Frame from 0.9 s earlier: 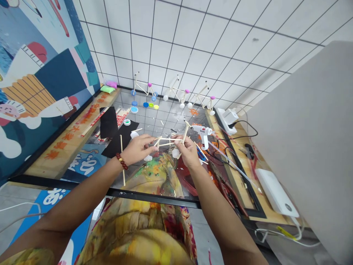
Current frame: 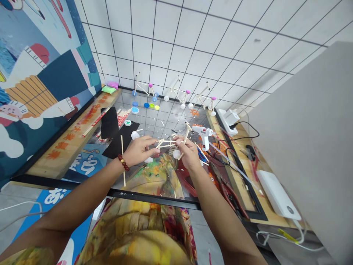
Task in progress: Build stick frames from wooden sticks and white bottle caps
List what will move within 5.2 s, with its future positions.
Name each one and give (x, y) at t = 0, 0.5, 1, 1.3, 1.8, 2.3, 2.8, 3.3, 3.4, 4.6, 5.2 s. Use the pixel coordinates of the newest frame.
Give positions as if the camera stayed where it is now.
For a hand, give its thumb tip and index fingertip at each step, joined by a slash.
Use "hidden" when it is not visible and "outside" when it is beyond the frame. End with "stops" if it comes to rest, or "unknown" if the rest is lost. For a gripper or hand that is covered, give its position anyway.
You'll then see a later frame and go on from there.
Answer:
white bottle cap with stick fork: (151, 157) (150, 156) (150, 155) (153, 154) (154, 154) (160, 153) (155, 153) (153, 154) (153, 154) (162, 157) (155, 149)
left hand: (159, 150)/(162, 144) (160, 149)/(161, 144) (158, 146)/(160, 141) (159, 146)/(161, 137) (158, 147)/(161, 136) (161, 145)/(163, 133) (157, 144)/(162, 133) (158, 144)/(165, 134) (158, 144)/(166, 135) (163, 151)/(166, 138) (161, 144)/(163, 132)
right hand: (177, 141)/(175, 143) (181, 138)/(177, 140) (181, 137)/(178, 139) (182, 138)/(177, 139) (183, 138)/(179, 139) (183, 137)/(179, 140) (184, 136)/(181, 139) (185, 136)/(180, 140) (184, 136)/(180, 140) (180, 138)/(180, 140) (179, 139)/(179, 141)

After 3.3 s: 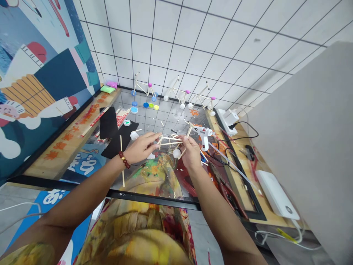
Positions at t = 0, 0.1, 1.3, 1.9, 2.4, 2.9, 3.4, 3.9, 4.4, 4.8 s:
white bottle cap with stick fork: (152, 154) (152, 154) (161, 157) (154, 150) (147, 143) (155, 144) (150, 154) stops
left hand: (158, 144)/(164, 134) (158, 144)/(165, 135) (162, 151)/(165, 138) (160, 145)/(162, 132) (152, 131)/(152, 137) (160, 143)/(164, 137) (161, 147)/(162, 137) (160, 147)/(160, 146) (161, 149)/(159, 148) (163, 149)/(165, 139)
right hand: (184, 136)/(180, 140) (183, 136)/(179, 140) (180, 138)/(179, 140) stops

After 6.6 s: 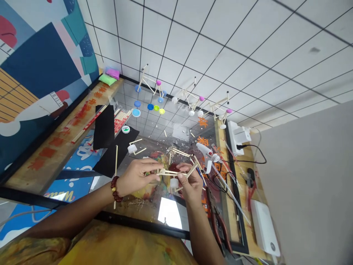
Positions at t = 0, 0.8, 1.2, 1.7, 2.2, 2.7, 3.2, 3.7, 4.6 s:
wooden stick bicycle frame with white cap wheel: (176, 173) (182, 173) (183, 172) (183, 175) (177, 175) (169, 159) (173, 153) (175, 147) (174, 169)
white bottle cap with stick fork: (156, 179) (153, 171) (155, 170) (155, 168) (151, 185) (170, 188) (174, 170) (178, 168) (178, 192)
left hand: (160, 175)/(164, 168) (160, 174)/(165, 164) (162, 173)/(166, 164) (161, 169)/(164, 161) (162, 178)/(161, 169) (166, 180)/(169, 169) (172, 168)/(183, 160) (173, 163)/(184, 157) (171, 170)/(178, 169)
right hand: (179, 174)/(180, 171) (177, 171)/(181, 168) (179, 168)/(179, 170) (174, 181)/(180, 165) (176, 169)/(172, 159) (165, 153)/(163, 142) (165, 174)/(177, 158) (173, 170)/(182, 156) (182, 178)/(181, 186)

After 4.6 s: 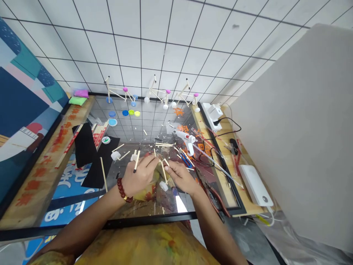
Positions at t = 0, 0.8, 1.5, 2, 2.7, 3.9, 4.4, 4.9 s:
wooden stick bicycle frame with white cap wheel: (138, 158) (155, 151) stops
white bottle cap with stick fork: (164, 180) (160, 173) (161, 186) (160, 184) (175, 158) (173, 169) (169, 175) (174, 162)
left hand: (151, 163)/(158, 160) (155, 163)/(157, 167) (158, 188)/(155, 189) (156, 190)/(153, 195) (169, 142)/(170, 142) (175, 156)/(179, 160) (147, 121)/(155, 123) (165, 172)/(163, 179)
right hand: (164, 167)/(167, 175) (158, 173)/(160, 166) (163, 187)/(155, 180) (163, 186)/(152, 178) (178, 158)/(173, 157) (171, 165)/(173, 174) (168, 168)/(169, 178) (174, 161)/(170, 160)

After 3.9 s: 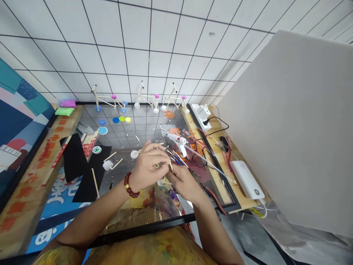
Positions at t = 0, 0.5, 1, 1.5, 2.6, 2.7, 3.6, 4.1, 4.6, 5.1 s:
wooden stick bicycle frame with white cap wheel: (141, 152) (141, 152) (141, 152) (154, 157) (149, 156) (149, 156) (146, 156) (145, 155) (145, 155) (142, 155)
white bottle cap with stick fork: (165, 174) (162, 180) (167, 166) (165, 174) (165, 165) (165, 166) (163, 167) (162, 165) (162, 167) (162, 172)
left hand: (166, 160)/(170, 165) (133, 129)/(141, 131) (158, 178)/(156, 185) (155, 144)/(154, 147) (148, 155)/(148, 157) (148, 155)/(148, 157) (147, 155)/(147, 155) (145, 156)/(144, 155) (144, 157)/(145, 152) (140, 161)/(136, 141)
right hand: (164, 170)/(166, 179) (161, 174)/(162, 183) (167, 165)/(163, 164) (162, 176)/(159, 162) (160, 163)/(160, 148) (160, 164)/(160, 148) (158, 164)/(157, 152) (160, 163)/(158, 154) (159, 163)/(157, 156) (156, 166)/(155, 158)

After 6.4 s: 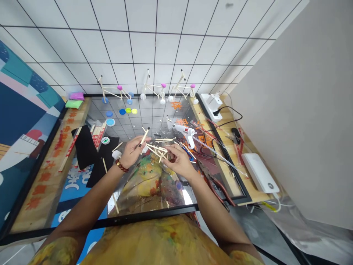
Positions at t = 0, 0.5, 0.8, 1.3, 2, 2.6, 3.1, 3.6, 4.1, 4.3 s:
white bottle cap with stick fork: (167, 162) (167, 162) (165, 162) (165, 163) (162, 155) (165, 158) stops
left hand: (145, 143)/(151, 140) (146, 145)/(152, 141) (147, 147)/(153, 141) (144, 143)/(148, 139) (142, 141)/(143, 138) (150, 151)/(148, 134) (146, 145)/(147, 143) (146, 146)/(146, 146) (146, 148)/(145, 137) (145, 147)/(148, 143)
right hand: (162, 160)/(162, 148) (166, 170)/(169, 146) (165, 166)/(165, 160) (164, 164)/(168, 165) (155, 158)/(159, 155) (163, 152)/(164, 156) (160, 159)/(162, 158) (164, 156)/(166, 158) (162, 156)/(166, 143) (161, 158)/(163, 150)

